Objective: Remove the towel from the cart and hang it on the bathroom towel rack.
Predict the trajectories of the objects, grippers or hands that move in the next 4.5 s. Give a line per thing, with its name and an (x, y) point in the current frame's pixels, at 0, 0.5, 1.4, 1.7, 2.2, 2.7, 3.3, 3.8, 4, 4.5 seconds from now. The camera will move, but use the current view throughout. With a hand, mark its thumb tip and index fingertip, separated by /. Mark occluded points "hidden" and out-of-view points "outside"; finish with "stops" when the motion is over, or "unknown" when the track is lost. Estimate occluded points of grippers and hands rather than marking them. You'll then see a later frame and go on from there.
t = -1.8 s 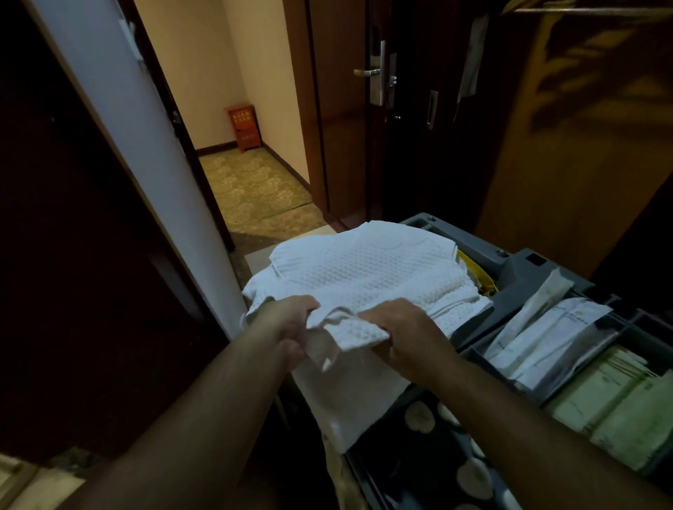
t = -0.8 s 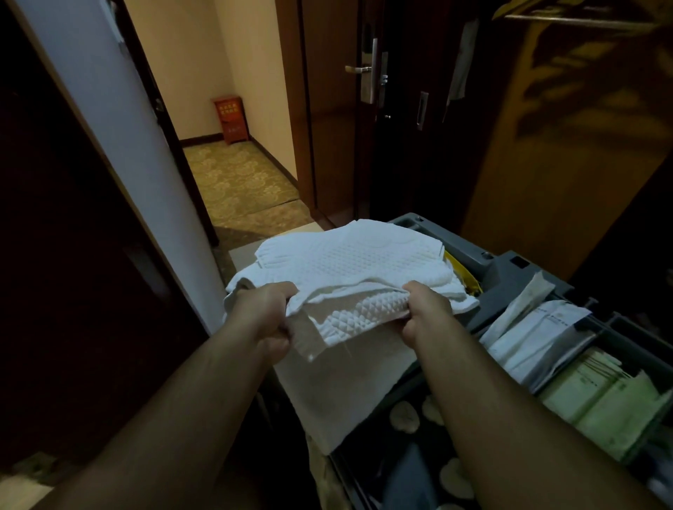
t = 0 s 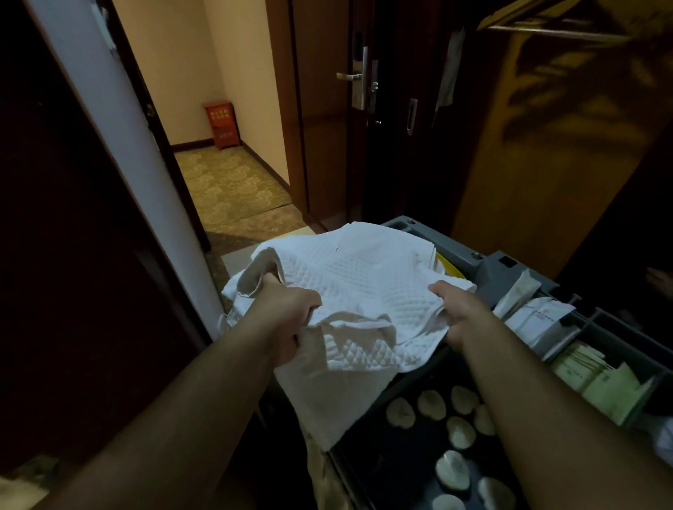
white textured towel: (357, 300) (357, 307) (345, 311) (338, 322) (334, 354) outside outside outside outside outside
left hand: (319, 303)/(289, 271) (313, 283)/(294, 282) (302, 276)/(300, 281) (305, 301)/(302, 296) (298, 321)/(306, 314) outside/(73, 488) outside outside outside outside
right hand: (420, 287)/(422, 297) (409, 288)/(414, 252) (385, 288)/(389, 286) (379, 293)/(384, 298) (358, 311)/(352, 306) outside/(115, 491) outside outside outside outside

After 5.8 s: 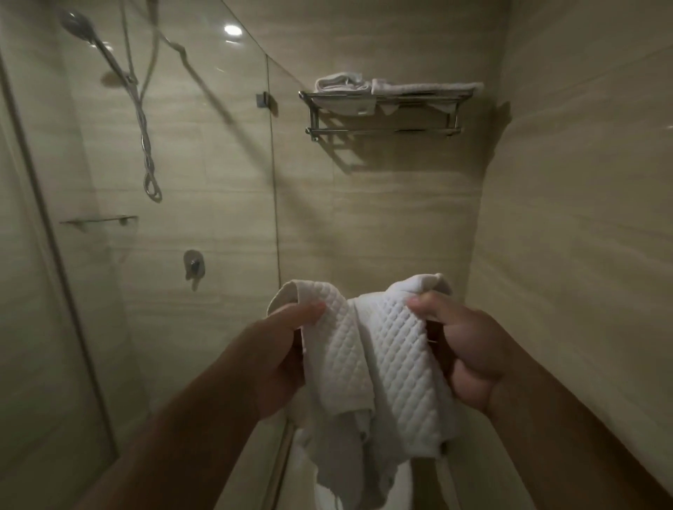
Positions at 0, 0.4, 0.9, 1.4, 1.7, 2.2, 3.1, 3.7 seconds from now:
white textured towel: (368, 379) (385, 296) (394, 245) (421, 230) (425, 226) (411, 205) (416, 151) (431, 109)
left hand: (326, 309)/(337, 308) (356, 249)/(366, 254) (375, 206)/(385, 212) (406, 198)/(411, 200) (413, 195)/(416, 199) (399, 178)/(403, 179) (402, 121)/(405, 123) (425, 78)/(426, 78)
right hand: (403, 302)/(389, 309) (413, 242)/(401, 252) (413, 205)/(406, 214) (436, 196)/(431, 204) (439, 193)/(433, 200) (424, 173)/(420, 181) (430, 114)/(425, 118) (445, 79)/(438, 78)

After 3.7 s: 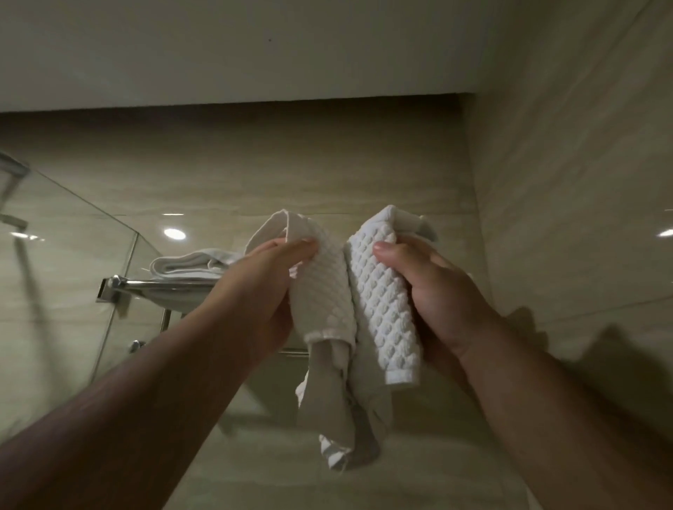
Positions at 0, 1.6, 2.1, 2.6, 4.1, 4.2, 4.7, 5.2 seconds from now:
white textured towel: (350, 321) hidden (363, 245) (363, 249) (396, 265) (395, 265) (373, 267) (366, 269)

